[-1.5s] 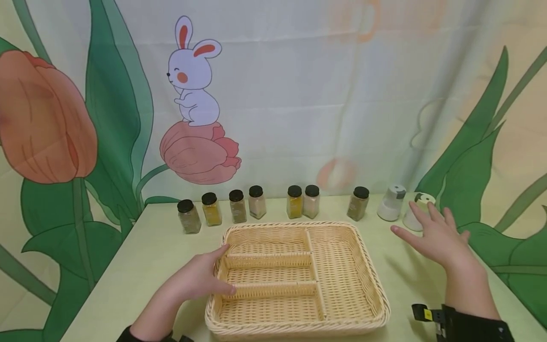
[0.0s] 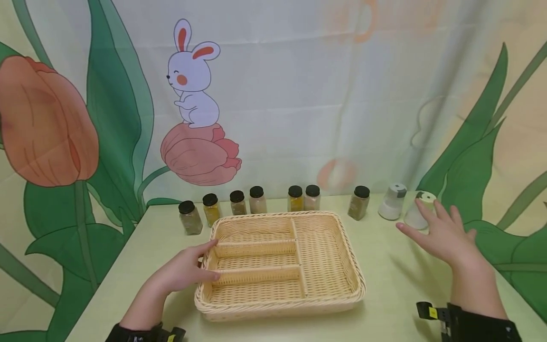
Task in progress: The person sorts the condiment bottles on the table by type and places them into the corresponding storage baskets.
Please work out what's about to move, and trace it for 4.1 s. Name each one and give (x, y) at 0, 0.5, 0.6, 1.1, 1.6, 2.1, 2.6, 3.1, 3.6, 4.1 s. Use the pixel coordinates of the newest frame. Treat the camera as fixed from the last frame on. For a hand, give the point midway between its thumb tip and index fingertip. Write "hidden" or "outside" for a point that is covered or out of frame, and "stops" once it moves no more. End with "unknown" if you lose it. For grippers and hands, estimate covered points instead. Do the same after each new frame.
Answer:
right hand: (403, 208) (402, 209) (402, 210) (400, 208) (399, 196) (393, 187) (385, 179) (383, 182) (386, 189) (383, 190)

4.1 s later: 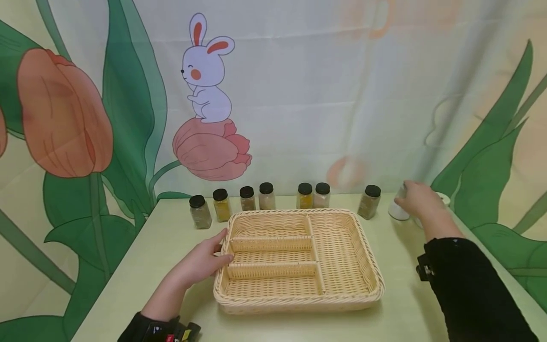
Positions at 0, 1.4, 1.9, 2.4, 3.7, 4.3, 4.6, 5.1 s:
white shaker with gray lid: (400, 203) (399, 207) (399, 208) (402, 207) (396, 191) (380, 192) (372, 193) (359, 196)
right hand: (396, 189) (396, 190) (395, 191) (397, 190) (388, 174) (372, 175) (364, 177) (351, 180)

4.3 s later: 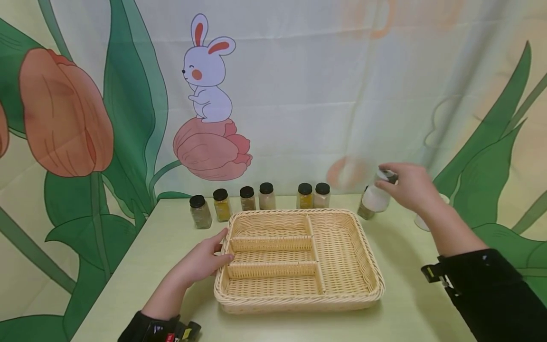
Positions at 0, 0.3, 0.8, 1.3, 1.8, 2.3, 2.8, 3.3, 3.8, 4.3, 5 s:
white shaker with gray lid: (379, 192) (372, 192) (359, 196) (348, 199) (344, 203) (341, 206) (343, 212) (342, 219) (341, 223) stops
right hand: (372, 175) (364, 177) (351, 180) (340, 185) (336, 190) (334, 192) (335, 198) (333, 205) (334, 210) stops

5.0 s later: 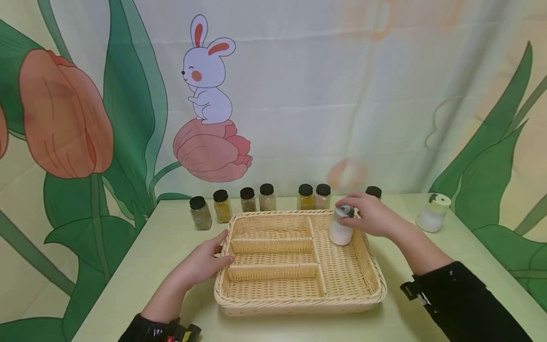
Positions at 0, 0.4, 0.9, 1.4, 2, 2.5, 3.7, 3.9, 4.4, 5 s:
right hand: (336, 213) (343, 204) (349, 196) (363, 188) (382, 187) (397, 189) (420, 199) (421, 199) (422, 199) (426, 198)

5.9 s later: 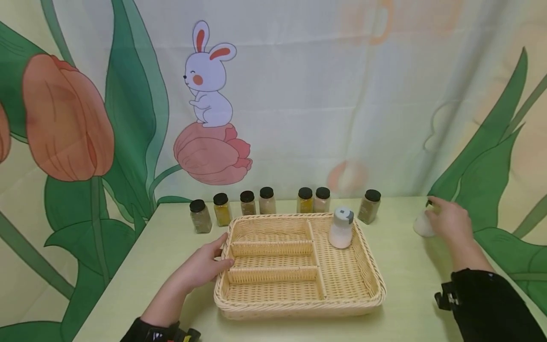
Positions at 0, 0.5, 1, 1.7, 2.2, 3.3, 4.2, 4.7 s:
white shaker with pale yellow lid: (426, 219) (418, 215) (413, 211) (406, 211) (401, 213) (382, 220) (361, 233) (353, 238)
right hand: (422, 201) (413, 196) (407, 194) (398, 193) (392, 196) (374, 205) (353, 218) (345, 226)

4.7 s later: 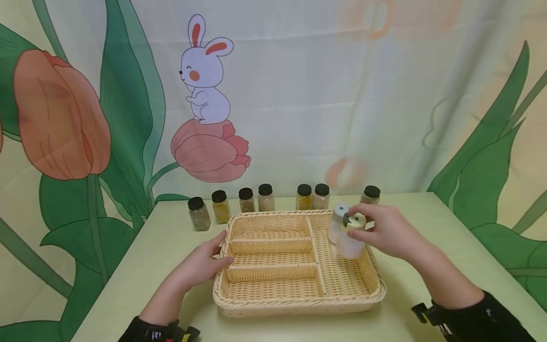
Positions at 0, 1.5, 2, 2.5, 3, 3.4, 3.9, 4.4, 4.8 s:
right hand: (344, 224) (341, 235) (342, 234) (346, 217) (355, 199) (361, 188) (366, 181) (371, 179) (370, 183)

